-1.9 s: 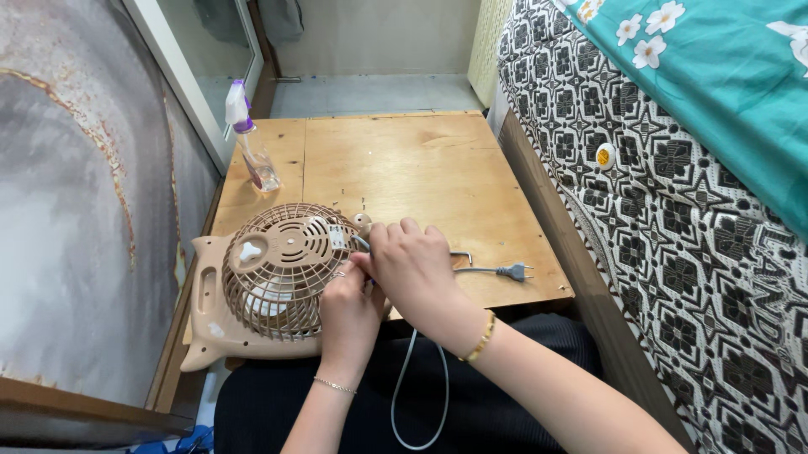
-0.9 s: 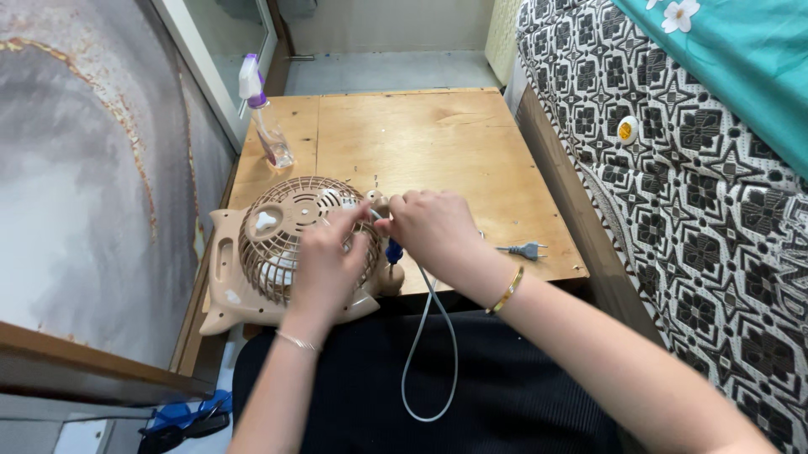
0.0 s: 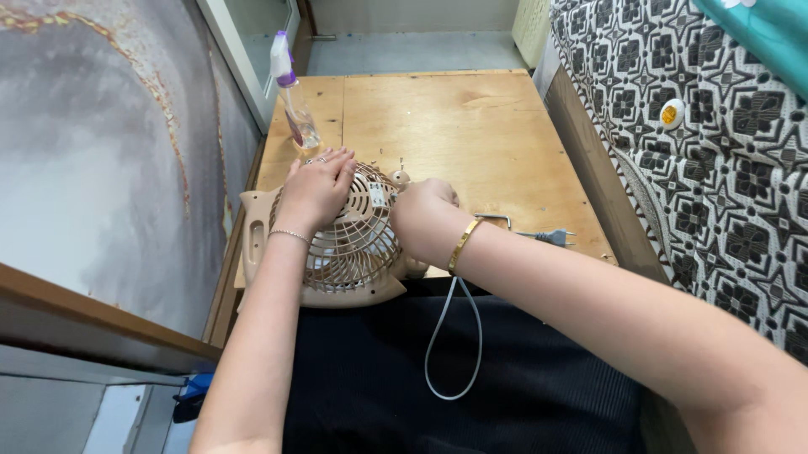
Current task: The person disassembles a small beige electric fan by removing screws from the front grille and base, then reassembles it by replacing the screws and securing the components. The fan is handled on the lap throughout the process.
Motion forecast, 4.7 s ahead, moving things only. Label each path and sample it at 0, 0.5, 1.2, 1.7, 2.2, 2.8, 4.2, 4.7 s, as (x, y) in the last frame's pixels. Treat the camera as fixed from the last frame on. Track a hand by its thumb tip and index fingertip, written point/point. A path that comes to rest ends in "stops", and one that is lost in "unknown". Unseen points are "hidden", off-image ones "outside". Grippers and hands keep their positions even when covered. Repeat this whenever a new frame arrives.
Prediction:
blue-handled screwdriver: (422, 227) (421, 206) hidden hidden hidden hidden (414, 252) (424, 255)
right hand: (429, 264)/(430, 236) (428, 234)/(428, 226) (428, 243)/(415, 220) (431, 228)/(437, 226) (427, 268)/(431, 227) (432, 240)/(435, 235) (431, 243)/(431, 240) (417, 249)/(425, 216)

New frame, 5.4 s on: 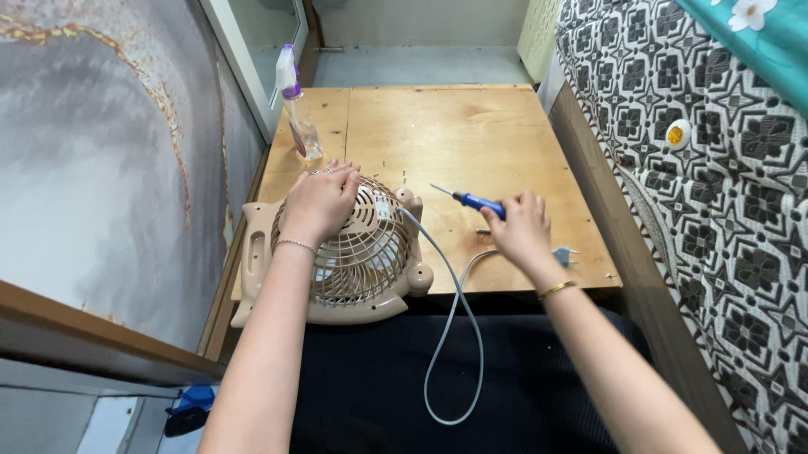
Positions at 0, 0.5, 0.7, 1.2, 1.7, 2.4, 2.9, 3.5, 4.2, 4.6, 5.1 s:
blue-handled screwdriver: (472, 202) (469, 205) (468, 219) stops
metal hex key: (485, 232) (485, 232) (503, 230) (491, 230) (436, 278) (417, 286) (416, 270) hidden hidden (412, 283) (403, 266)
left hand: (354, 175)/(358, 171) (341, 172)/(341, 177) (346, 171)/(345, 165) (345, 288)/(350, 273) (411, 320)/(421, 316) (387, 311)/(402, 309) (429, 327)/(426, 322) (421, 315)/(414, 291) (410, 316)/(403, 300) (391, 334)/(346, 331) (373, 307)/(353, 303)
right hand: (482, 213)/(497, 209) (492, 214)/(489, 197) (505, 230)/(509, 224) (499, 230)/(504, 229) (448, 254)/(441, 247) (445, 256)/(440, 247) (434, 267)/(428, 257) (437, 275)/(434, 268) (425, 282)/(423, 271) (438, 282)/(437, 270) (421, 262)/(436, 260)

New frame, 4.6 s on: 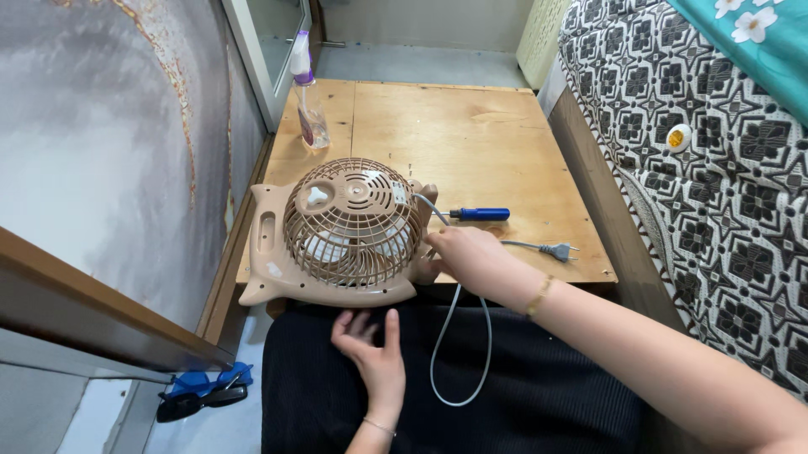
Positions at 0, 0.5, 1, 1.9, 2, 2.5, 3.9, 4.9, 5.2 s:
left hand: (394, 313)/(349, 309) (378, 287)/(355, 284) stops
right hand: (442, 265)/(441, 254) (427, 244)/(442, 244) (432, 240)/(442, 227) (439, 240)/(453, 234) (439, 244)/(451, 240) (453, 253)/(432, 240) (424, 230)/(430, 225) (443, 254)/(442, 250) (438, 253)/(444, 248)

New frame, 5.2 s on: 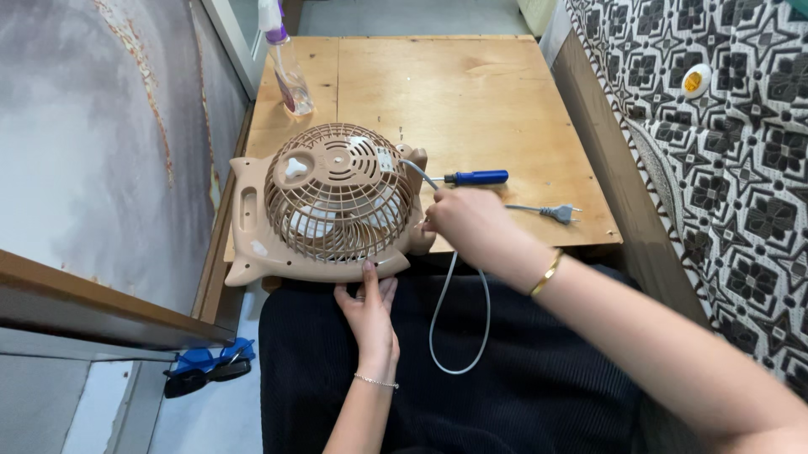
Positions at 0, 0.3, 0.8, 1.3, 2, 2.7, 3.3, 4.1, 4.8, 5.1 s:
right hand: (431, 232)/(438, 225) (448, 225)/(433, 224) (422, 218)/(422, 219) (421, 213)/(431, 203) (434, 213)/(443, 212) (446, 228)/(425, 224) (428, 232)/(428, 218) (415, 218)/(425, 203) (443, 224)/(439, 221) (424, 226)/(421, 217)

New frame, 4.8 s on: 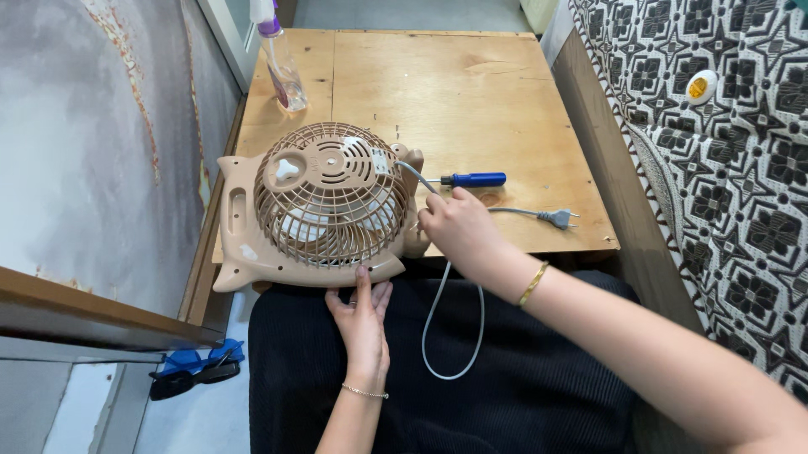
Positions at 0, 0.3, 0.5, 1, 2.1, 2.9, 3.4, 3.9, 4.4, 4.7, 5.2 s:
metal hex key: (420, 231) (420, 233) (420, 234) hidden (425, 218) (437, 205) (471, 169) (450, 158) hidden hidden hidden
left hand: (361, 273)/(342, 271) (362, 274)/(346, 275) (363, 275)/(347, 275) (362, 275)/(347, 274) (358, 276)/(342, 276) (335, 276)/(326, 272) (321, 288)/(321, 285) (283, 261)/(252, 243) (238, 268)/(219, 260) stops
right hand: (439, 229)/(436, 225) (420, 231)/(417, 221) (442, 240)/(429, 233) (420, 227)/(420, 219) (418, 231)/(423, 214) (442, 200)/(440, 225) (477, 175)/(484, 177) (459, 167)/(463, 168) (411, 131)/(406, 127) (377, 119)/(372, 118) (366, 111)/(366, 110)

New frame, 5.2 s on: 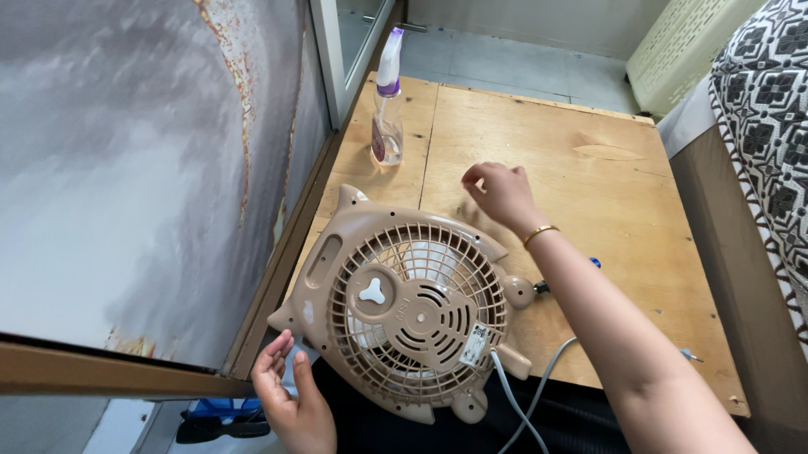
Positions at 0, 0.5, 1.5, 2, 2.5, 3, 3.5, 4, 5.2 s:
small beige electric fan: (404, 305) (404, 305) (404, 305) (404, 305) (404, 305) (396, 326) (423, 327) (440, 367) (577, 381)
small metal screw: hidden hidden (473, 190) (475, 184) (450, 180) (298, 262) (367, 257) (403, 317) hidden
left hand: (300, 355)/(282, 339) (299, 366)/(292, 352) (301, 366)/(297, 353) (295, 371)/(290, 359) (285, 364)/(282, 351) (294, 282)/(287, 264) (329, 260)/(328, 269) (364, 290)/(359, 280) (461, 340)/(463, 342)
right hand: (466, 187)/(466, 186) (490, 171)/(493, 167) (474, 191)/(478, 191) (474, 190)/(476, 185) (447, 178)/(452, 177) (300, 265)/(304, 259) (376, 265)/(375, 256) (415, 334)/(414, 310) (475, 377)/(483, 369)

